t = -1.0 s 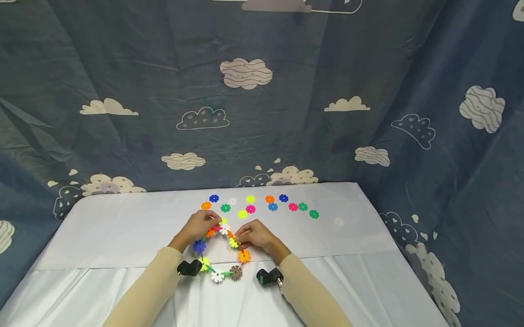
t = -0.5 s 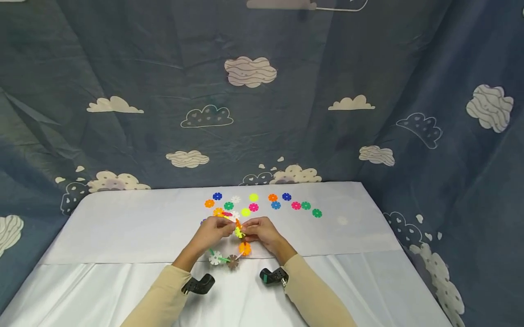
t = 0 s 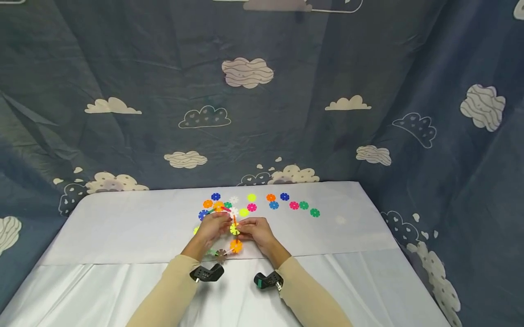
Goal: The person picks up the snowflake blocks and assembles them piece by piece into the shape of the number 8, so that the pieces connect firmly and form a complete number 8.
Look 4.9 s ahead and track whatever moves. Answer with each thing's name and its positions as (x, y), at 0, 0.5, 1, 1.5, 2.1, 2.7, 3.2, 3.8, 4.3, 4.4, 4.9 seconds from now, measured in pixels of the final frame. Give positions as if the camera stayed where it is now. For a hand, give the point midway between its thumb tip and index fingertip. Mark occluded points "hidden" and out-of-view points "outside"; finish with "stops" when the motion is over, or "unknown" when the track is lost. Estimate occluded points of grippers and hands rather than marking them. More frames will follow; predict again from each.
multicolored snowflake block ring assembly: (218, 232) (213, 230) (212, 229) (212, 230) (212, 231) (212, 231) (212, 232) (211, 234) (210, 236) (209, 235) (207, 233)
pink snowflake block: (251, 207) (251, 207) (251, 207) (251, 208) (245, 206) (229, 205) (228, 207) (227, 211) stops
right hand: (246, 224) (240, 225) (256, 208) (259, 208) (254, 200) (237, 200) (236, 202) (232, 205) (235, 207) (239, 204) (248, 214)

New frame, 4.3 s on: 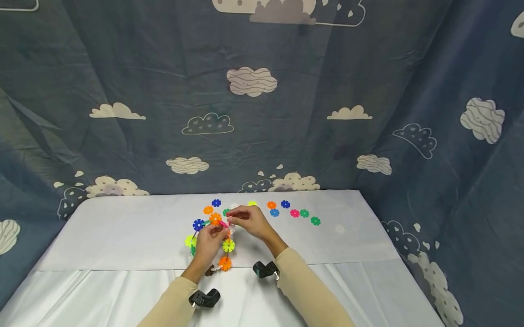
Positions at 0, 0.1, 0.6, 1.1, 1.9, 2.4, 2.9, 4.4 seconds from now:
multicolored snowflake block ring assembly: (210, 243) (209, 242) (207, 240) (208, 239) (208, 239) (206, 240) (210, 239) (217, 259)
pink snowflake block: (228, 220) (227, 220) (225, 219) (225, 217) (227, 217) (225, 218) (227, 218) (219, 228)
yellow snowflake block: (242, 220) (242, 220) (242, 222) (232, 204) (225, 206) (224, 209) (227, 209) (213, 220)
left hand: (235, 226) (234, 225) (232, 223) (233, 222) (234, 223) (232, 224) (226, 228) (219, 220)
right hand: (236, 214) (240, 211) (248, 221) (242, 200) (234, 203) (233, 206) (237, 205) (233, 223)

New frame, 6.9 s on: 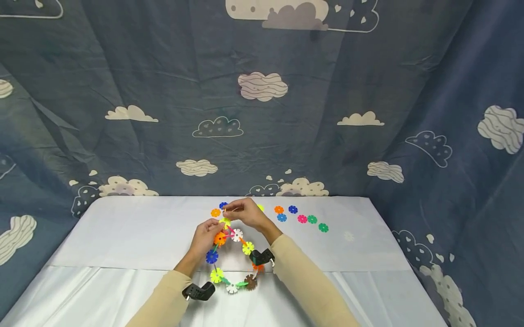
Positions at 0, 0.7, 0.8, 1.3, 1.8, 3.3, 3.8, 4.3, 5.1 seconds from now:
multicolored snowflake block ring assembly: (233, 259) (241, 257) (241, 257) (240, 259) (243, 261) (240, 258) (241, 258) (243, 260) (255, 252)
pink snowflake block: (232, 230) (229, 235) (229, 235) (226, 236) (226, 236) (233, 231) (234, 231) (236, 233) (244, 229)
yellow snowflake block: (225, 223) (220, 231) (220, 232) (218, 233) (218, 235) (225, 226) (228, 226) (230, 227) (235, 229)
light blue snowflake block: (282, 217) (282, 217) (282, 217) (282, 217) hidden (224, 203) (223, 205) (224, 211) (225, 215)
right hand: (232, 211) (228, 219) (228, 219) (228, 219) (275, 212) (234, 200) (232, 200) (232, 205) (233, 210)

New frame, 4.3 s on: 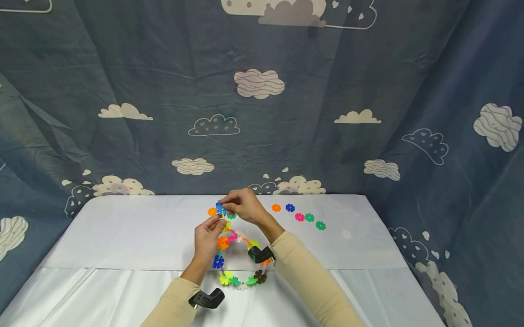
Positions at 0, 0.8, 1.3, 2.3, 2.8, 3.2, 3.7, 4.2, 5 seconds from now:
multicolored snowflake block ring assembly: (241, 259) (252, 251) (252, 252) (249, 252) (252, 253) (253, 252) (253, 253) (255, 257) (257, 258)
pink snowflake block: (233, 232) (241, 228) (236, 233) (232, 234) (236, 233) (238, 233) (238, 234) (241, 239) (238, 244)
yellow snowflake block: (227, 226) (232, 228) (227, 232) (223, 236) (228, 233) (229, 233) (229, 234) (231, 239) (229, 245)
white snowflake block: (223, 218) (226, 221) (222, 225) (217, 230) (223, 226) (224, 226) (224, 227) (225, 233) (223, 239)
light blue snowflake block: (221, 210) (221, 214) (218, 218) (210, 223) (217, 219) (218, 219) (219, 220) (220, 227) (217, 235)
green snowflake block: (231, 215) (231, 215) (231, 215) (231, 218) (219, 207) (218, 210) (220, 212) (218, 219) (216, 224)
left hand: (232, 216) (237, 217) (223, 217) (216, 222) (222, 217) (223, 217) (223, 218) (226, 223) (226, 223)
right hand: (229, 204) (230, 209) (232, 208) (239, 216) (229, 201) (226, 204) (225, 206) (224, 213) (258, 201)

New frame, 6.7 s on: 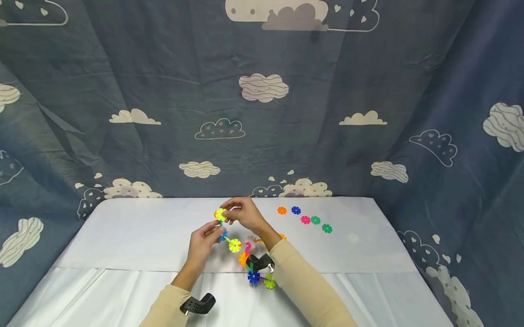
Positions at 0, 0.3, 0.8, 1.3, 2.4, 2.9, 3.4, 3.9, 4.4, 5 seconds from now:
green snowflake block: (220, 224) (221, 225) (221, 228) (217, 235) stops
yellow snowflake block: (220, 214) (220, 216) (219, 219) (216, 226) (214, 225) (216, 224) (216, 223) (215, 224) (216, 223) (214, 227)
pink snowflake block: (305, 220) (305, 220) (305, 220) (305, 220) (305, 217) (255, 209) (223, 213) (222, 214) (219, 216) (217, 220)
right hand: (230, 210) (228, 212) (226, 216) (250, 211) (309, 218) (265, 208) (232, 211) (232, 213) (229, 212) (226, 216)

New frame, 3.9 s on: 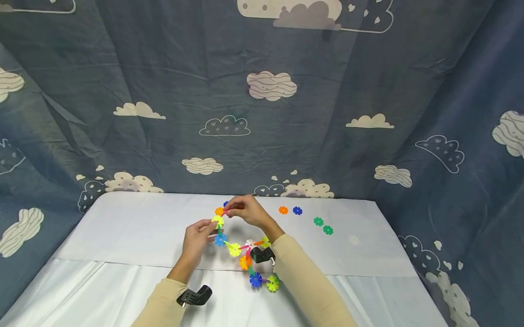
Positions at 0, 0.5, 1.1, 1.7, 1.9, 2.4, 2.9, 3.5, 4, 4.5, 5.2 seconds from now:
pink snowflake block: (243, 247) (243, 248) (245, 248) (245, 257) (243, 260) (241, 264) stops
yellow snowflake block: (235, 250) (235, 249) (236, 251) (236, 262) (234, 264) (233, 269) stops
white snowflake block: (228, 244) (228, 244) (228, 246) (227, 258) (226, 261) (225, 266) stops
light blue snowflake block: (220, 240) (220, 239) (221, 242) (219, 255) (217, 258) (217, 264) stops
green snowflake block: (219, 231) (220, 230) (218, 233) (216, 247) (214, 251) (213, 256) stops
yellow snowflake block: (218, 222) (218, 221) (216, 225) (214, 240) (211, 244) (210, 249) stops
pink snowflake block: (225, 213) (222, 214) (220, 218) (216, 230) (215, 234) (214, 239) stops
orange snowflake block: (283, 210) (283, 210) (283, 210) (283, 210) (283, 210) (283, 211) (282, 212) (268, 217) (231, 227) (219, 233) (217, 234)
left hand: (225, 221) (226, 221) (225, 225) (223, 229) (222, 233) (223, 237) stops
right hand: (234, 211) (231, 210) (228, 214) (225, 219) (227, 219) (284, 205) (289, 212) (275, 214) (238, 223) (227, 228) (225, 230)

